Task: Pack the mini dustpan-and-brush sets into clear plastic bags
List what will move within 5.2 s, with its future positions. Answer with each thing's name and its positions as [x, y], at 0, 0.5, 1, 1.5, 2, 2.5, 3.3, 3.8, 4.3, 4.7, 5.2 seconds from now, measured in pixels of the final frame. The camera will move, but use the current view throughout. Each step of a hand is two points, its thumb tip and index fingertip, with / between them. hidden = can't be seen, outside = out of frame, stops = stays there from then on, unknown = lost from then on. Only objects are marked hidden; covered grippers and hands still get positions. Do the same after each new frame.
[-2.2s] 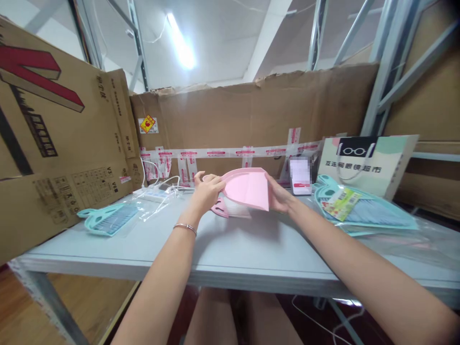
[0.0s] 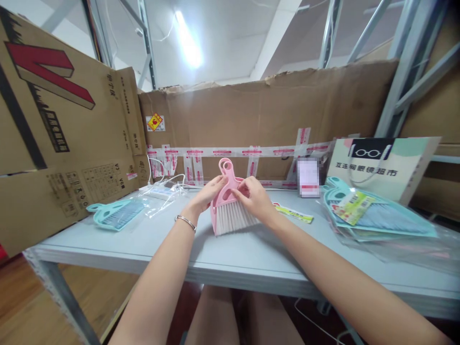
small pink dustpan: [230, 199] [240, 203] [244, 208] [245, 209] [243, 206] [231, 197] [240, 192] [240, 178] [250, 175] [251, 177] [239, 199]
small pink brush: [231, 202] [241, 201] [244, 203] [245, 204] [242, 200] [232, 192] [239, 186] [237, 173] [247, 171] [248, 173] [234, 197]
green and yellow label card: [294, 214] [294, 214] [289, 211] [286, 210] [284, 209] [277, 179] [242, 198] [245, 183] [255, 177] [256, 178] [246, 193]
clear plastic bag: [160, 198] [160, 198] [160, 198] [160, 198] [160, 198] [160, 198] [160, 198] [160, 198] [196, 197] [214, 196] [207, 187]
left hand: [230, 177]/[232, 182] [238, 183]/[240, 183] [239, 184]/[244, 189] [240, 185]/[242, 191] [232, 185]/[232, 192] [223, 178]/[224, 185] [237, 193]/[231, 184] [226, 176]/[221, 172] [217, 206]/[209, 209] [220, 209]/[215, 206] [198, 190]/[200, 189]
right hand: [234, 189]/[242, 194] [241, 185]/[242, 180] [244, 178]/[240, 182] [241, 179]/[241, 182] [280, 210]/[285, 203] [270, 180]/[270, 178] [245, 190]/[258, 183] [243, 184]/[247, 180] [254, 181]/[258, 177] [254, 182]/[258, 178] [247, 196]/[244, 191]

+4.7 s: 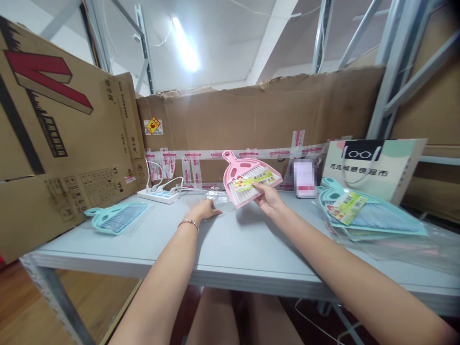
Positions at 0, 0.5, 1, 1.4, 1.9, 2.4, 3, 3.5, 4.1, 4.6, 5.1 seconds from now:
small pink dustpan: [249, 179] [237, 202] [233, 199] [232, 197] [239, 186] [232, 193] [235, 182] [235, 178] [232, 176] [233, 179] [231, 188]
small pink brush: [245, 175] [232, 200] [230, 196] [229, 191] [236, 181] [232, 190] [234, 178] [233, 174] [231, 173] [231, 176] [229, 184]
green and yellow label card: [253, 180] [243, 196] [238, 195] [239, 193] [245, 189] [234, 194] [237, 186] [235, 180] [234, 186] [235, 189] [234, 196]
clear plastic bag: [213, 198] [205, 190] [220, 182] [224, 187] [236, 181] [233, 194] [235, 184] [235, 181] [233, 179] [234, 181] [232, 193]
left hand: [218, 211]/[214, 208] [196, 193]/[199, 191] [222, 191]/[223, 196] [231, 194]/[233, 196] [234, 188]/[231, 182] [224, 187]/[222, 189] [224, 188]/[223, 190] [224, 192]/[225, 182] [221, 195]/[217, 178] [219, 200]/[220, 185] [223, 189]/[223, 184]
right hand: [252, 184]/[255, 180] [245, 198]/[242, 193] [238, 199]/[239, 193] [237, 199]/[239, 192] [241, 191]/[245, 186] unknown

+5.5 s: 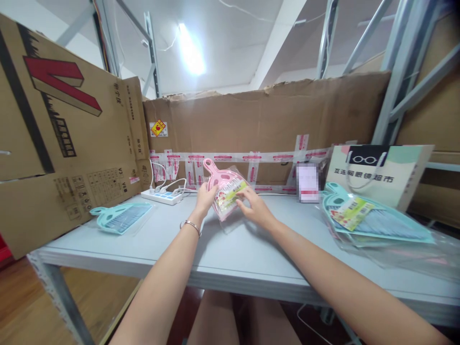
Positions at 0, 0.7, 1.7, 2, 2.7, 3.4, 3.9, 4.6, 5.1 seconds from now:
small pink dustpan: [229, 190] [238, 194] [234, 193] [239, 204] [214, 202] [199, 203] stops
small pink brush: [226, 186] [234, 193] [233, 192] [242, 195] [240, 212] [244, 213] stops
green and yellow label card: [232, 196] [243, 192] hidden hidden [277, 210] stops
clear plastic bag: [230, 196] [219, 186] [174, 200] stops
teal dustpan: [376, 218] [376, 218] [376, 218] [376, 218] [376, 218] [362, 217] [248, 199] [234, 186] [243, 187]
teal brush: [370, 216] [370, 216] [370, 216] [370, 216] [370, 216] [357, 214] [244, 195] [231, 184] [239, 185]
green and yellow label card: [352, 213] [352, 213] [352, 213] [352, 213] [352, 213] [354, 215] [242, 198] [229, 188] [249, 185]
clear plastic bag: [387, 223] [387, 223] [387, 223] [387, 223] [387, 223] [371, 223] [253, 205] [236, 189] [187, 181]
left hand: [218, 187]/[215, 186] [202, 184]/[206, 183] [224, 182]/[222, 180] [235, 187]/[231, 180] [202, 208]/[208, 206] [214, 188]/[220, 190] [237, 189]/[234, 194] [213, 181]/[216, 185] [180, 181]/[185, 182]
right hand: [238, 198]/[238, 193] [250, 191]/[250, 190] unknown

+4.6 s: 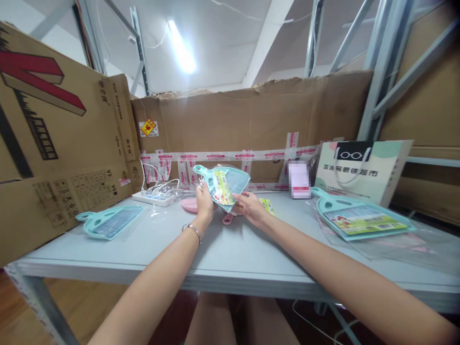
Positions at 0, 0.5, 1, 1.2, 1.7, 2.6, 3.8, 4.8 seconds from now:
teal dustpan: [226, 185] [235, 186] [235, 186] [235, 187] [240, 197] [210, 199] [202, 199] [202, 199]
teal brush: [222, 183] [231, 184] [232, 184] [232, 183] [241, 189] [237, 202] [238, 208] [238, 208]
green and yellow label card: [221, 187] [241, 184] [244, 184] [245, 183] [256, 188] [272, 195] stops
clear plastic bag: [227, 188] [179, 182] [158, 195] stops
teal dustpan: [357, 217] [357, 217] [357, 217] [357, 217] [357, 217] [357, 217] [275, 190] [232, 181]
teal brush: [350, 212] [350, 212] [350, 212] [350, 212] [350, 212] [350, 212] [272, 183] [227, 179]
green and yellow label card: [367, 224] [367, 224] [367, 224] [367, 224] [367, 224] [367, 224] [281, 198] [243, 178]
clear plastic bag: [374, 229] [374, 229] [374, 229] [374, 229] [374, 229] [374, 229] [281, 202] [203, 175]
left hand: [205, 181]/[209, 185] [172, 181]/[177, 182] [210, 180]/[207, 183] [216, 180]/[214, 175] [228, 187]/[223, 180] [235, 216]/[228, 207] [228, 183]/[229, 187] [180, 177]/[191, 177]
right hand: [230, 196]/[239, 192] [243, 196]/[244, 188] [246, 194]/[244, 189] [245, 196]/[242, 191] [245, 188]/[248, 176] [245, 212]/[237, 205] [294, 171]/[293, 172] [244, 185]/[248, 183]

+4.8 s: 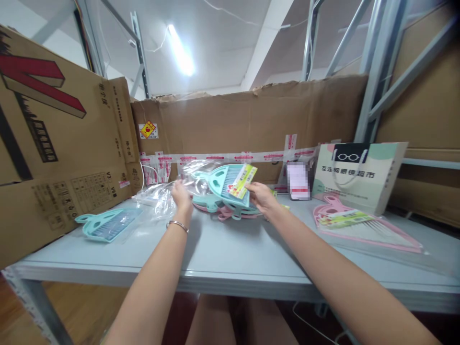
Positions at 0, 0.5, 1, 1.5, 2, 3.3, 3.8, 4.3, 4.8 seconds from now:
teal dustpan: [231, 183] [237, 186] [233, 191] [231, 189] [210, 198] [198, 198] hidden hidden hidden
teal brush: [226, 181] [233, 182] [229, 184] [241, 187] [230, 202] hidden [254, 203] stops
green and yellow label card: [242, 180] [250, 181] [267, 189] [298, 205] stops
clear plastic bag: [203, 177] [150, 215] stops
large pink dustpan: [361, 224] [361, 224] [361, 224] [361, 224] [361, 224] [252, 200] [221, 187] [223, 186] [216, 188]
large pink brush: [353, 220] [353, 220] [353, 220] [353, 220] [353, 220] [247, 195] [216, 184] [218, 184] [212, 186]
green and yellow label card: [345, 218] [345, 218] [345, 218] [345, 218] [345, 218] [243, 194] [216, 184] [218, 184] [226, 184]
clear plastic bag: [377, 235] [377, 235] [377, 235] [377, 235] [377, 235] [262, 213] [229, 191] [230, 189] [218, 181]
left hand: [180, 179]/[191, 179] [215, 185]/[215, 189] [221, 183]/[218, 173] [229, 188]/[226, 178] [209, 188]/[203, 185] [229, 185]/[230, 185] [200, 179]/[204, 182] [200, 179]/[205, 180] [184, 177]/[192, 183]
right hand: [244, 187]/[248, 185] [251, 188]/[250, 185] [267, 175]/[274, 169] [242, 185]/[240, 181] [240, 205]/[231, 204] [260, 178]/[263, 178] [231, 190]/[240, 191] [225, 194]/[237, 191] [226, 194]/[240, 187]

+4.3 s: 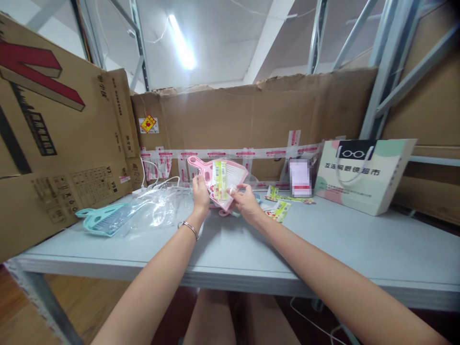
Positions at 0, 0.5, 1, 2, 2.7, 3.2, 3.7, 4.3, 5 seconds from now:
large pink dustpan: [224, 182] [218, 184] [233, 188] [234, 186] [227, 207] [227, 208] [224, 206] [227, 209] [228, 211]
large pink brush: [219, 179] [213, 182] [227, 186] [231, 182] [280, 177] [277, 177] [307, 171] [225, 201] [227, 205]
green and yellow label card: [219, 179] [228, 180] [245, 178] hidden hidden hidden hidden hidden hidden
clear plastic bag: [232, 185] [220, 176] [203, 182] [160, 201] stops
left hand: [200, 175]/[206, 176] [185, 172]/[192, 179] [191, 177]/[192, 181] [222, 179]/[220, 170] [212, 176]/[217, 169] [214, 177]/[220, 171] [216, 178]/[219, 178] [222, 176]/[224, 182] [227, 183]/[229, 180]
right hand: [226, 190]/[239, 187] [228, 190]/[242, 183] [247, 189]/[253, 178] [254, 177]/[260, 168] [277, 167]/[278, 168] [277, 173]/[276, 172] [311, 153]/[305, 164] [238, 184]/[231, 184] [232, 190]/[232, 196]

